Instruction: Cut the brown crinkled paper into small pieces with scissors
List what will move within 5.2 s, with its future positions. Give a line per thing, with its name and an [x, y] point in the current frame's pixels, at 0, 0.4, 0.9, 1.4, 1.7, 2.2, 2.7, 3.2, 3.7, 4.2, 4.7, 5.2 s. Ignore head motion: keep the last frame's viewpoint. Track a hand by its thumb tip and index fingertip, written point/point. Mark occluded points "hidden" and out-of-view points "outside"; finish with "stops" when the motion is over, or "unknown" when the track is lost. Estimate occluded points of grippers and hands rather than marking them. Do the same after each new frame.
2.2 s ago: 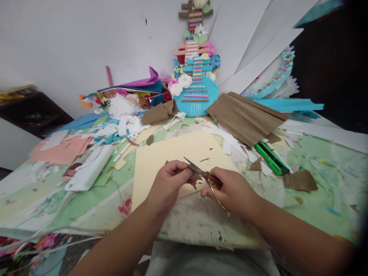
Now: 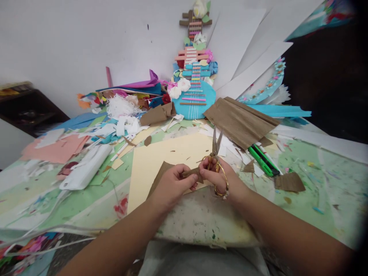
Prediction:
gold-handled scissors: [215, 159] [218, 158] [212, 162] [216, 162] [206, 172] [205, 173] [205, 173] [205, 175] [216, 162] [214, 160] [212, 163] [209, 164]
small leaf-shaped brown paper piece: [194, 174] [196, 172] [195, 177] [187, 164] [190, 166] [191, 166] [189, 168] [190, 171] [193, 171] [200, 175] [197, 174] [194, 174]
left hand: [197, 176]/[194, 179] [200, 173]/[200, 172] [202, 179]/[199, 181] [189, 164]/[190, 165] [193, 167]/[193, 165] [197, 172]/[194, 169] [192, 170]/[192, 171] [192, 169]/[191, 174] [193, 168]/[197, 168] [200, 173]/[200, 174] [197, 171]/[197, 174] [196, 171]/[197, 169]
right hand: [200, 171]/[204, 167] [202, 169]/[207, 164] [200, 175]/[203, 171] [205, 174]/[216, 170] [199, 187]/[209, 180] [197, 189]/[209, 181] [197, 188]/[213, 184] [199, 188]/[214, 187] [203, 174]/[208, 174] [205, 177]/[208, 171] [205, 180]/[207, 174] [202, 177]/[206, 175]

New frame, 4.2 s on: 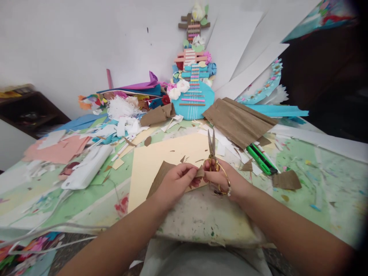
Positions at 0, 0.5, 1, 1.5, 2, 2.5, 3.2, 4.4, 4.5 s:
gold-handled scissors: [213, 159] [210, 161] [207, 163] [203, 170] [202, 171] [202, 172] [202, 173] stops
small leaf-shaped brown paper piece: [198, 173] [196, 173] [193, 172] [190, 164] [190, 168] [186, 168] [187, 170] [185, 177] [184, 178]
left hand: [199, 171]/[199, 172] [196, 169]/[196, 172] [195, 169]/[196, 167] [192, 166]/[191, 162] [191, 168]/[191, 165] [189, 165]/[191, 164] [188, 166]/[191, 163] [187, 168]/[189, 173] [186, 168]/[188, 172]
right hand: [204, 175]/[207, 169] [204, 179]/[206, 172] [201, 175]/[205, 174] [195, 182]/[207, 178] [194, 183]/[208, 181] [193, 184]/[210, 182] [193, 185]/[210, 184] [194, 186]/[209, 187] [195, 185]/[210, 187]

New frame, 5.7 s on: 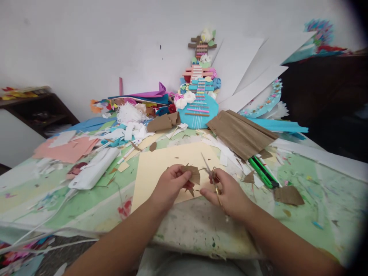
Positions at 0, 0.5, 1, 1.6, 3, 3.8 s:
gold-handled scissors: [213, 177] [205, 180] [203, 181] [204, 179] [205, 184] [212, 174]
left hand: [193, 174]/[191, 174] [192, 175]/[194, 174] [196, 178]/[196, 175] [196, 174]/[199, 175] [189, 173]/[194, 172] [189, 172]/[193, 173]
right hand: [201, 189]/[208, 184] [196, 196]/[205, 187] [194, 197]/[206, 188] [195, 193]/[209, 189] [196, 191]/[208, 194] [204, 181]/[211, 187]

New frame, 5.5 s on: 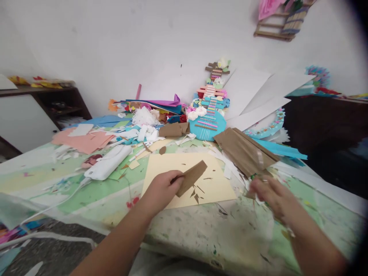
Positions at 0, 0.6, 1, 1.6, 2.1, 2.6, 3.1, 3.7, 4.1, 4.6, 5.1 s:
gold-handled scissors: [263, 175] [191, 166] [221, 156] [222, 166] [240, 176] [238, 175] [205, 175] [207, 183] stops
small leaf-shaped brown paper piece: [251, 192] [288, 202] stops
brown crinkled paper strip: [191, 178] [149, 169] [154, 170] [148, 170] [149, 171] [151, 170] [179, 172] [189, 192] [186, 208] [183, 215] [183, 210]
left hand: [182, 180]/[186, 182] [150, 174]/[151, 170] [153, 175]/[154, 171] [149, 176]/[150, 172] [150, 176]/[151, 171] [153, 176]/[153, 172] [178, 172]/[180, 173] [179, 194]/[175, 176] [183, 246]/[189, 220] [176, 241]/[185, 232] [175, 228]/[176, 211]
right hand: [255, 182]/[257, 190] [185, 166]/[176, 174] [212, 154]/[206, 157] [214, 168]/[221, 171] [239, 180]/[242, 179] [237, 179]/[241, 176] [205, 183]/[211, 181] [192, 205]/[184, 200] [194, 233]/[183, 220] [191, 237]/[184, 237] [189, 222]/[185, 225]

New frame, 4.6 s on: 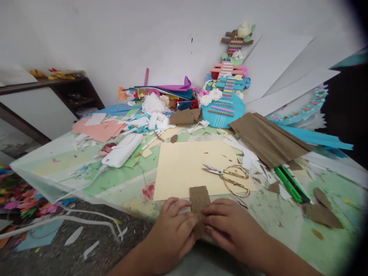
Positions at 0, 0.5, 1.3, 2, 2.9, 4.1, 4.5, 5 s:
brown crinkled paper strip: [200, 207] [200, 202] [201, 205] [200, 205] [202, 202] [209, 222] [209, 200] [220, 174]
left hand: [193, 231]/[202, 222] [191, 218]/[192, 201] [193, 219]/[194, 210] [193, 230]/[198, 220] [198, 234]/[201, 224] [194, 245]/[190, 214] [207, 210]/[209, 212] [217, 182]/[217, 181]
right hand: [209, 229]/[201, 227] [206, 212]/[201, 215] [205, 214]/[205, 218] [203, 211]/[201, 213] [206, 251]/[198, 222] [224, 252]/[212, 234] [215, 236]/[220, 203] [224, 181]/[221, 183]

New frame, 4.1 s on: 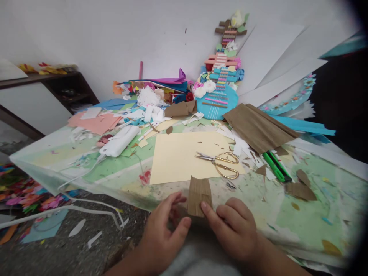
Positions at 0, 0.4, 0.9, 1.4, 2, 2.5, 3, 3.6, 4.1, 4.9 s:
gold-handled scissors: [214, 160] [214, 160] [214, 160] [217, 161] [220, 153] [220, 154] [220, 153] [222, 152] [222, 154] [221, 156]
brown crinkled paper strip: [199, 196] [200, 179] [209, 156] [193, 137] [192, 138] [198, 143] [208, 150] [206, 154] [205, 156] [205, 160]
left hand: [186, 214]/[183, 192] [198, 187]/[200, 190] [207, 162]/[207, 162] [190, 136]/[188, 133] [191, 134]/[193, 131] [196, 138]/[198, 135] [207, 144]/[208, 141] [213, 149]/[212, 150] [213, 153]/[213, 153] [212, 154]/[210, 156]
right hand: [211, 219]/[201, 205] [203, 205]/[207, 178] [213, 161]/[210, 164] [224, 169]/[228, 168] [215, 168]/[227, 152] [215, 165]/[228, 148] [219, 161]/[229, 144] [220, 156]/[233, 142] [226, 155]/[233, 146] [223, 157]/[231, 143]

